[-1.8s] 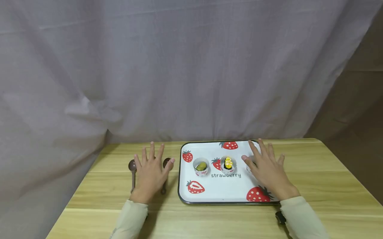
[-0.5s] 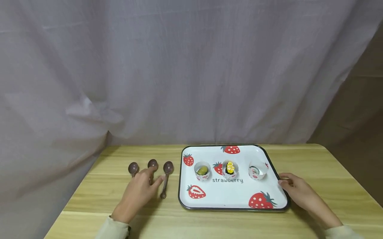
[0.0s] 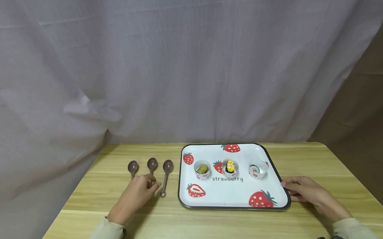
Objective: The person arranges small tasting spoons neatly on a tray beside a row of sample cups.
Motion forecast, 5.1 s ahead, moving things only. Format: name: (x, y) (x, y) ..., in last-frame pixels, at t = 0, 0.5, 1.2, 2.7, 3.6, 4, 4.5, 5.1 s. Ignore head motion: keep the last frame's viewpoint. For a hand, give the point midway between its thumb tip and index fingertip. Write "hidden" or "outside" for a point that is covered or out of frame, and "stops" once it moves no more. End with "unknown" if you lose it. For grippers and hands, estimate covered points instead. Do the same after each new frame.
brown plastic spoon: (166, 177) (166, 177) (166, 177) (168, 176) (171, 165) (174, 163) (177, 161) (185, 164)
left hand: (166, 183) (168, 187) (170, 188) (172, 191) (178, 182) (180, 180) (185, 176) (190, 178)

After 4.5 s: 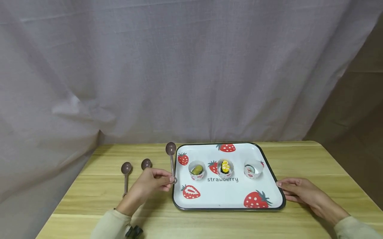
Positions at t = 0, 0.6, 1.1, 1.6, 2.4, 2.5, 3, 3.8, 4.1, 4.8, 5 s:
brown plastic spoon: (172, 162) (179, 165) (184, 172) stops
left hand: (179, 178) (185, 179) (186, 184) (190, 186) (187, 186) (186, 182) (165, 167) (151, 187) (150, 189) (152, 191) (152, 192)

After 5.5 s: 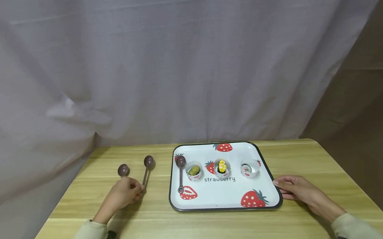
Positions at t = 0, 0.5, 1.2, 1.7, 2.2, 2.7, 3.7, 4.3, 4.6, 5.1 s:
brown plastic spoon: (146, 173) (146, 168) (155, 167) (163, 160) (170, 160) (178, 159) (197, 161) (208, 166) (210, 170) (210, 177)
left hand: (149, 190) (151, 184) (161, 184) (169, 178) (178, 177) (184, 177) (201, 180) (213, 184) (214, 187) (215, 194)

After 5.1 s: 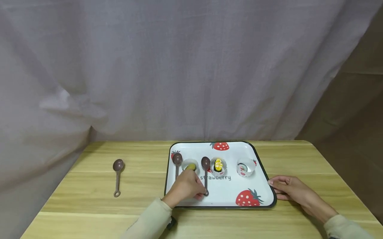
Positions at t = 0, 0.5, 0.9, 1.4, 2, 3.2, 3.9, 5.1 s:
brown plastic spoon: (118, 177) (118, 177) (118, 177) (118, 177) (118, 177) (118, 177) (121, 179) (161, 160)
left hand: (211, 192) (211, 195) (209, 191) (211, 187) (167, 163) (127, 188) (128, 189) (167, 170)

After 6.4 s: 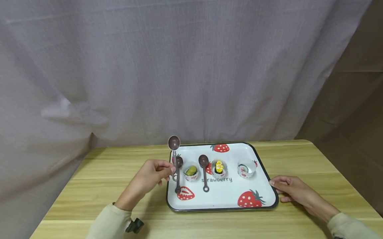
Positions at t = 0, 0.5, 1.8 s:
brown plastic spoon: (175, 158) (182, 156) (212, 164)
left hand: (181, 168) (187, 167) (217, 174)

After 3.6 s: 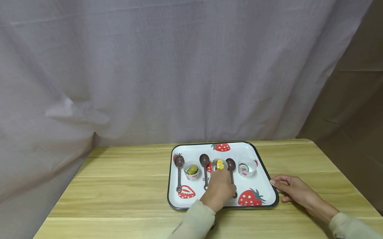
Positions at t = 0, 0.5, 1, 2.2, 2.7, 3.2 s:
left hand: (236, 187) (238, 192) (238, 194) (249, 203) (246, 201) (213, 190)

